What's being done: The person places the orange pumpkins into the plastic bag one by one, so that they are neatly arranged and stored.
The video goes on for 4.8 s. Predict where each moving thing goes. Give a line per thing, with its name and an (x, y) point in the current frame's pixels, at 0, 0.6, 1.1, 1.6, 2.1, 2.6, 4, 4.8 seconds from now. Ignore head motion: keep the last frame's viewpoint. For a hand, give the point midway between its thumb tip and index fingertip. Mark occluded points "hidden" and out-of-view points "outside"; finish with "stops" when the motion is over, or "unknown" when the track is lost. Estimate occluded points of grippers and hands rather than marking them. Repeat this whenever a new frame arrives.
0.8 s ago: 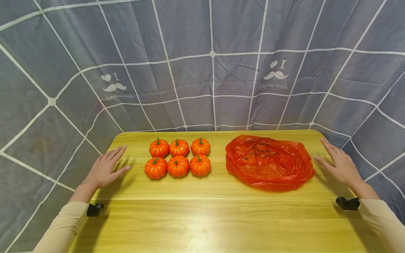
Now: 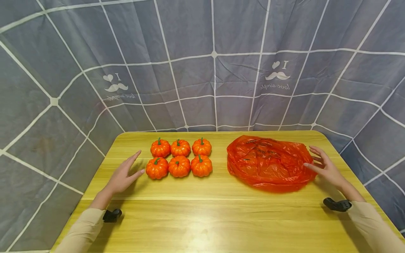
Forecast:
small orange pumpkin: (157, 168) (157, 168) (157, 168) (157, 167) (157, 167) (157, 167) (157, 166) (177, 161)
left hand: (140, 160) (147, 161) (150, 165) (153, 165) (155, 166) (155, 167) (155, 164) (175, 158)
right hand: (306, 155) (300, 158) (297, 158) (294, 160) stops

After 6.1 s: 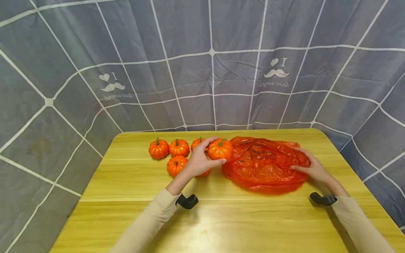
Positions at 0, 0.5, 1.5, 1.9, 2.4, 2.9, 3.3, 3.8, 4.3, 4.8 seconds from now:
small orange pumpkin: (220, 150) (239, 149) (271, 146) (278, 146) (280, 148) (281, 150) stops
left hand: (221, 149) (240, 148) (272, 144) (279, 144) (280, 146) (280, 149) stops

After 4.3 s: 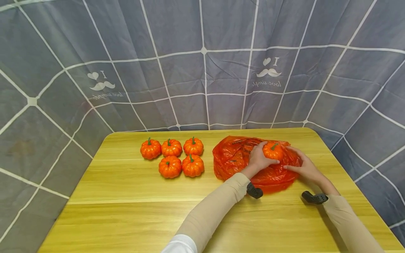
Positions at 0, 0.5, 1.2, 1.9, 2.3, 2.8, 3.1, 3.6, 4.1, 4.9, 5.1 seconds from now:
left hand: (272, 151) (270, 150) (265, 147) (247, 146) (231, 147) (205, 147) (190, 148) (168, 152) (152, 151) (144, 149) (143, 148)

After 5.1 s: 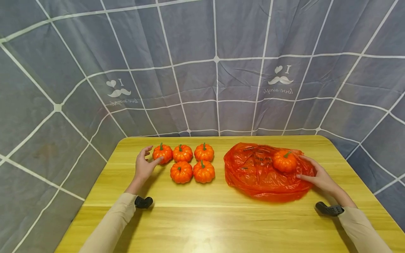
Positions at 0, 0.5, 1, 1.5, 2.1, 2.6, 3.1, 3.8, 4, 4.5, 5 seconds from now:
small orange pumpkin: (163, 154) (162, 153) (163, 153) (162, 153) (162, 153) (162, 154) (158, 153) (156, 149) (157, 147) (165, 144) (178, 143)
left hand: (155, 152) (155, 151) (158, 151) (158, 152) (158, 153) (158, 153) (155, 152) (152, 148) (153, 146) (161, 143) (174, 141)

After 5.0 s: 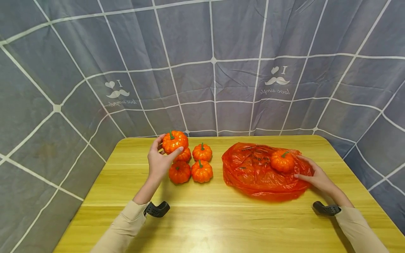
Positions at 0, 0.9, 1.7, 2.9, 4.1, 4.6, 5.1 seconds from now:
small orange pumpkin: (175, 143) (214, 150) (239, 152) (257, 154) (258, 156) stops
left hand: (172, 141) (211, 148) (237, 150) (256, 152) (256, 154) stops

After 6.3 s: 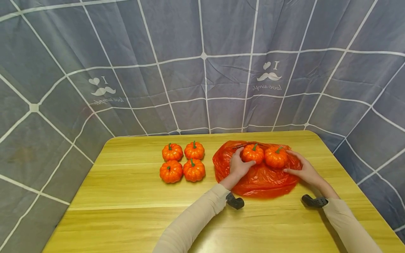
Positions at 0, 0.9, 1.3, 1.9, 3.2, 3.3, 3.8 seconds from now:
left hand: (248, 154) (247, 155) (243, 155) (221, 153) (176, 154) (173, 155) (163, 161)

